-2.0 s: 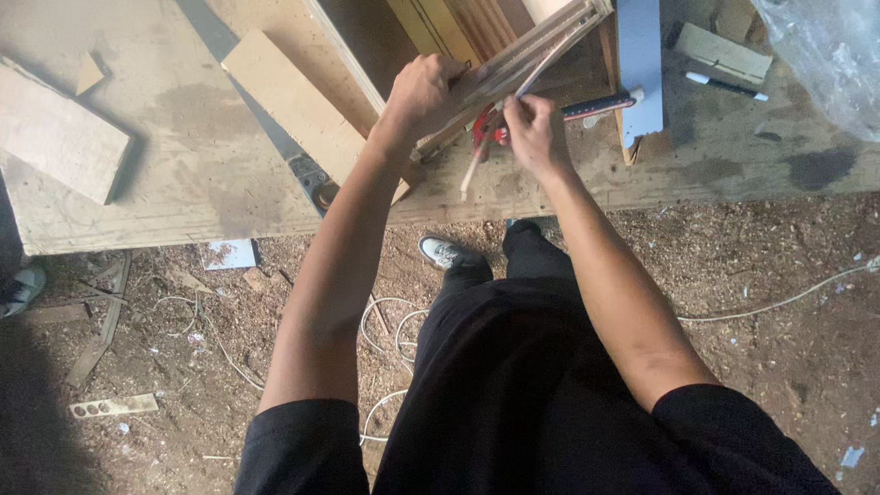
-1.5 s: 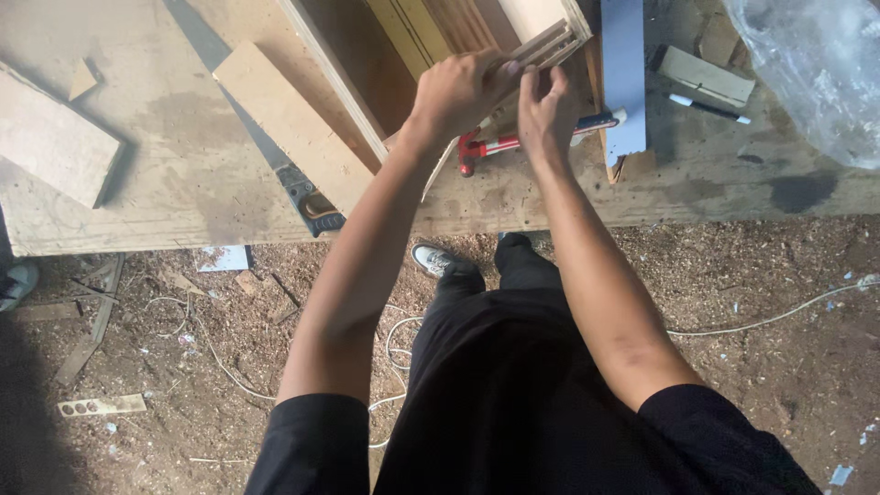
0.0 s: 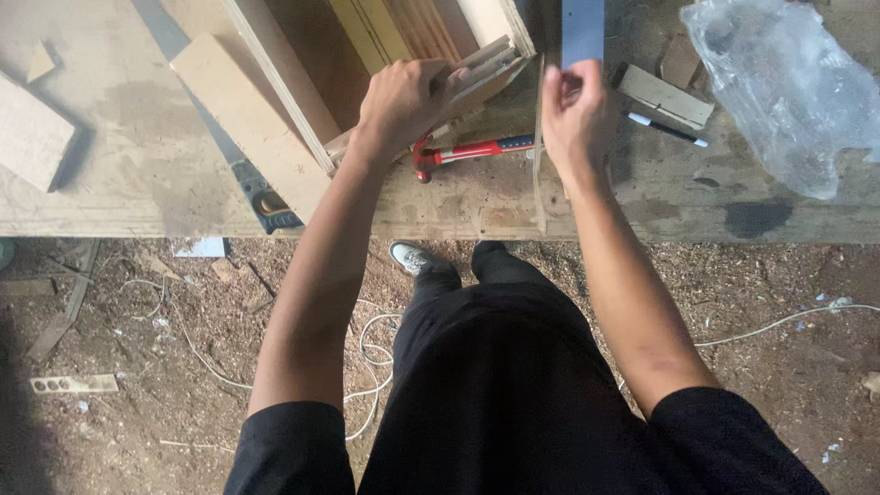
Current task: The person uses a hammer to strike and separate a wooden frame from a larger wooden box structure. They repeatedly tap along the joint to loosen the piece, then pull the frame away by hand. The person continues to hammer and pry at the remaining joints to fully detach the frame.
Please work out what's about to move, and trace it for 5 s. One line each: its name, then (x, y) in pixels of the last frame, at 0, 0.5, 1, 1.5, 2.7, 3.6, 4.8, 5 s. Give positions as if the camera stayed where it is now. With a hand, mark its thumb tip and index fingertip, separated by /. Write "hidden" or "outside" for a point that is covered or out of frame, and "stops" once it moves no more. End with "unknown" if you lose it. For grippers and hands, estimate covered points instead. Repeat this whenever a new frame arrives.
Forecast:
open plywood box: (371, 48) (383, 54) (380, 50) (383, 55) (388, 61) (379, 57) (384, 73) (384, 73)
left hand: (462, 70)/(455, 71) (496, 49)/(485, 65) (493, 48)/(490, 59) (492, 54)/(486, 76) (458, 77)/(453, 82) (444, 75)/(443, 63) (319, 101)/(316, 82) (319, 144)/(300, 110)
right hand: (550, 71)/(558, 83) (529, 60)/(556, 66) (520, 89)/(512, 99) (505, 90)/(520, 94) (476, 97)/(486, 103) (403, 145)/(405, 135) (495, 153)/(500, 137) (503, 161)/(508, 141)

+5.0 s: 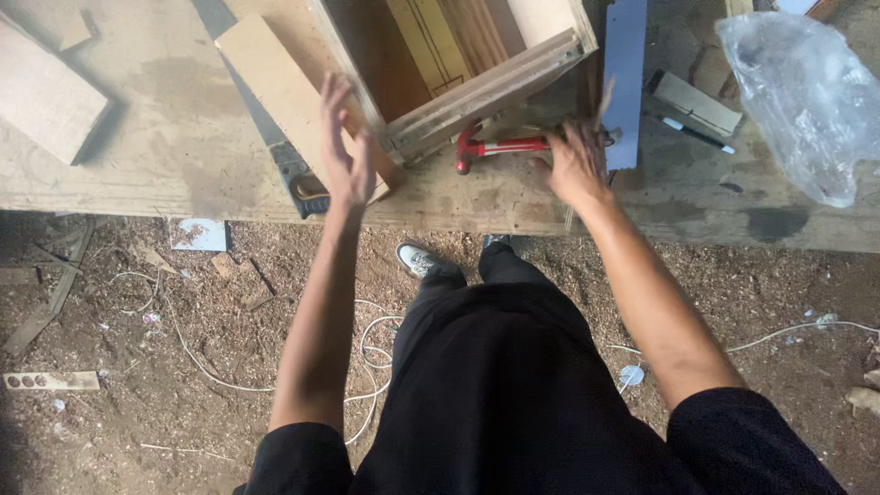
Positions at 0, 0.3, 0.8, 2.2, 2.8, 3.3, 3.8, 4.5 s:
red claw hammer: (525, 143) (533, 137) (521, 144) (490, 141) (479, 154) (480, 146) (480, 147) (496, 161)
open plywood box: (447, 48) (447, 48) (451, 54) (475, 37) (474, 39) (473, 39) (474, 38) (460, 32)
left hand: (368, 118)/(351, 81) (414, 156)/(369, 105) (422, 160)/(364, 105) (417, 157)/(384, 111) (418, 152)/(383, 109) (418, 152)/(382, 106) (419, 154)/(383, 107) (396, 146)/(404, 100)
right hand: (533, 156)/(540, 136) (554, 139)/(547, 129) (541, 137)/(543, 127) (518, 154)/(521, 138) (506, 164)/(507, 149) (511, 161)/(511, 144) (509, 161)/(511, 142) (514, 178)/(526, 171)

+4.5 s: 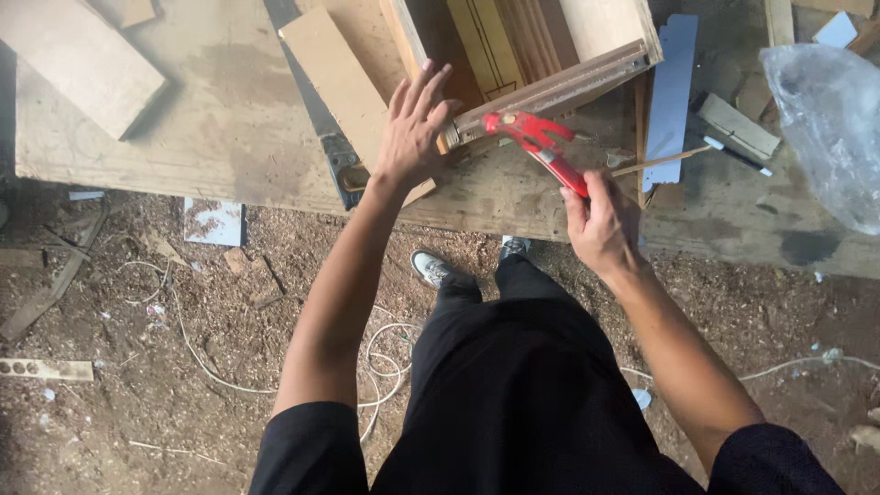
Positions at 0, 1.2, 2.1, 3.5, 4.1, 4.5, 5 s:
red claw hammer: (558, 165) (513, 169) (512, 170) (509, 175) (516, 174) (521, 175) (601, 161)
open plywood box: (520, 44) (495, 54) (491, 49) (486, 57) (490, 59) (490, 58) (491, 44)
left hand: (441, 148)/(457, 103) (452, 145)/(440, 98) (453, 145)/(437, 98) (453, 139)/(443, 93) (459, 134)/(445, 89) (457, 137)/(444, 89) (465, 116)/(444, 66)
right hand: (563, 186)/(576, 180) (520, 190)/(532, 175) (521, 196)/(533, 179) (514, 201)/(525, 194) (510, 194)/(524, 190) (517, 193)/(527, 194) (598, 183)/(608, 191)

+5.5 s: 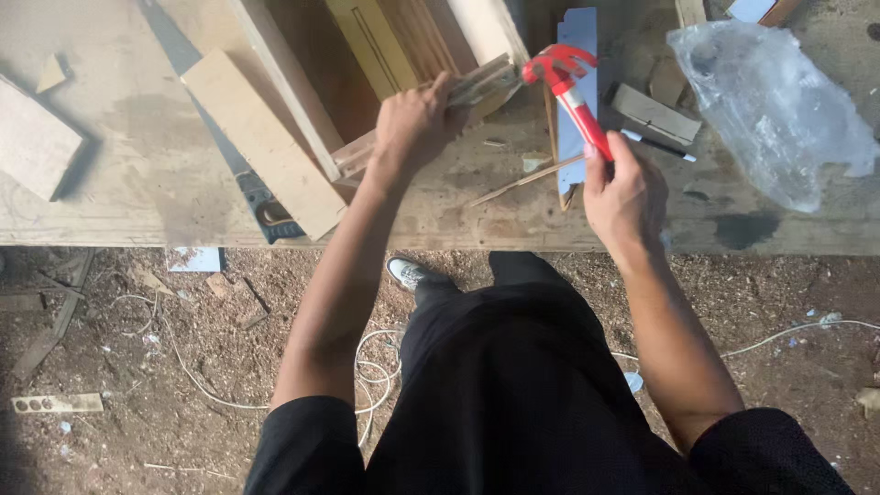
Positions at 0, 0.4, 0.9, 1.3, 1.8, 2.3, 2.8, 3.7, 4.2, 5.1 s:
red claw hammer: (587, 124) (604, 116) (602, 124) (606, 123) (578, 127) (587, 123) (592, 121) (570, 127) (567, 133) (597, 141)
left hand: (461, 101)/(447, 86) (471, 109)/(449, 84) (512, 87)/(480, 69) (510, 87)/(478, 71) (482, 105)/(467, 78) (487, 108)/(465, 80) (483, 107)/(465, 83) (480, 104)/(462, 80) (481, 106)/(462, 79) (498, 94)/(480, 67)
right hand: (588, 145)/(603, 135) (608, 138)/(620, 132) (607, 147)/(617, 144) (609, 147)/(619, 143) (583, 148)/(594, 136) (590, 146)/(599, 136) (589, 144)/(599, 144) (574, 144)/(582, 140) (572, 147)/(582, 138) (594, 160)/(599, 167)

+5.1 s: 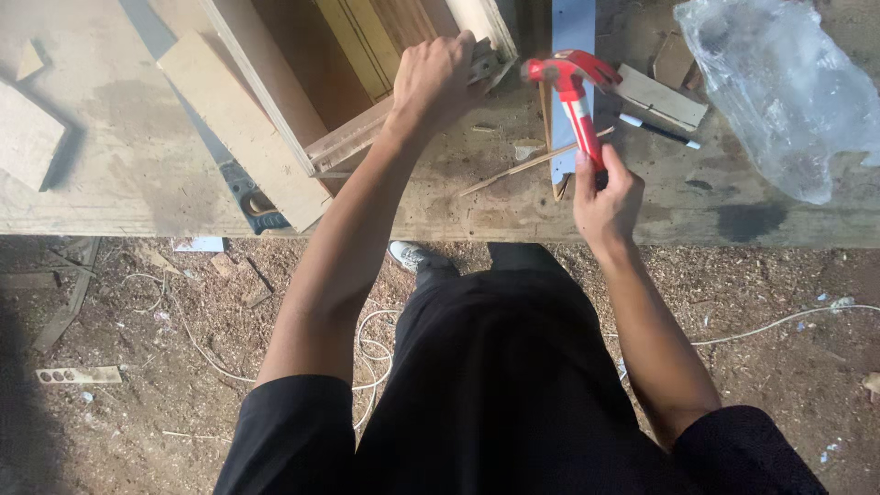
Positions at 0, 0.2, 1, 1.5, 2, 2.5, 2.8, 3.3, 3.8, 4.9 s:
red claw hammer: (583, 132) (572, 133) (578, 146) (540, 164) (486, 176) (489, 188) (465, 186) (450, 178) (547, 183) (562, 52)
open plywood box: (351, 48) (350, 48) (352, 47) (340, 29) outside outside outside outside (306, 33) (328, 39)
left hand: (482, 84)/(462, 56) (491, 85)/(465, 58) (478, 93)/(463, 58) (421, 107)/(409, 69) (419, 79)/(421, 79) (433, 75)/(438, 81) (433, 71)/(434, 83) (435, 79)/(439, 87) (316, 43)/outside (286, 107)/(227, 55)
right hand: (579, 153)/(586, 160) (571, 153)/(578, 153) (580, 175)/(583, 183) (534, 179)/(525, 184) (481, 183)/(471, 180) (472, 192)/(463, 182) (452, 188)/(443, 179) (437, 176)/(426, 174) (509, 188)/(513, 193) (522, 64)/(552, 55)

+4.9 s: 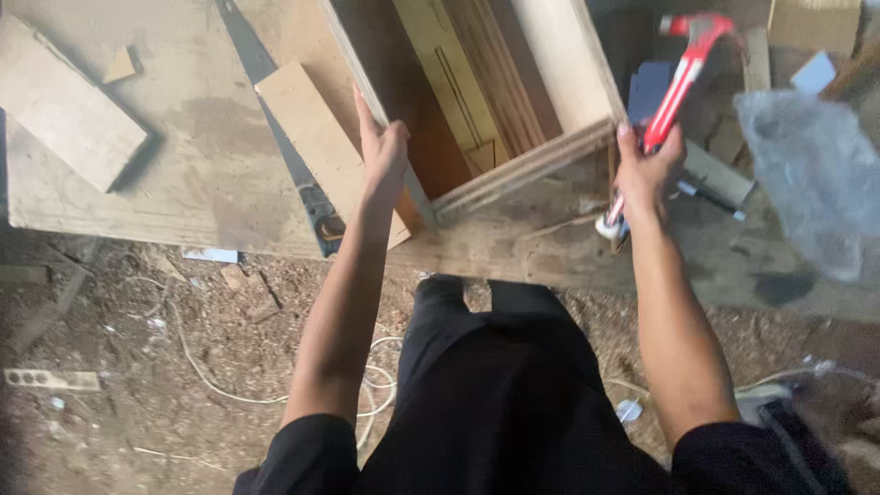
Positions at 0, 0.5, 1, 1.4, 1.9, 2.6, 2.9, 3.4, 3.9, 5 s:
red claw hammer: (664, 117) (685, 113) (587, 108) (534, 135) (521, 135) (534, 131) (581, 120) (688, 66) (656, 51) (647, 125)
open plywood box: (461, 76) (493, 94) (490, 84) (472, 81) (466, 68) (463, 75) (461, 82) (472, 87) (484, 62) (536, 25)
long pale wooden plank: (327, 151) (327, 151) (324, 136) (319, 118) (317, 116) (298, 103) (293, 97) (325, 104) (349, 92) (349, 92)
left hand: (398, 129)/(352, 74) (416, 147)/(373, 122) (390, 190)/(329, 186) (376, 183)/(323, 174) (312, 180)/(344, 150) (288, 169)/(326, 130) (350, 149)/(313, 135) (362, 121)/(361, 107) (431, 150)/(411, 106) (596, 117)/(561, 41)
right hand: (624, 121)/(652, 117) (641, 147)/(665, 134) (569, 155)/(579, 129) (520, 177)/(528, 153) (503, 181)/(512, 155) (509, 161)/(519, 152) (551, 152)/(562, 144) (642, 99)/(673, 92) (612, 95)/(644, 81) (613, 140)/(626, 146)

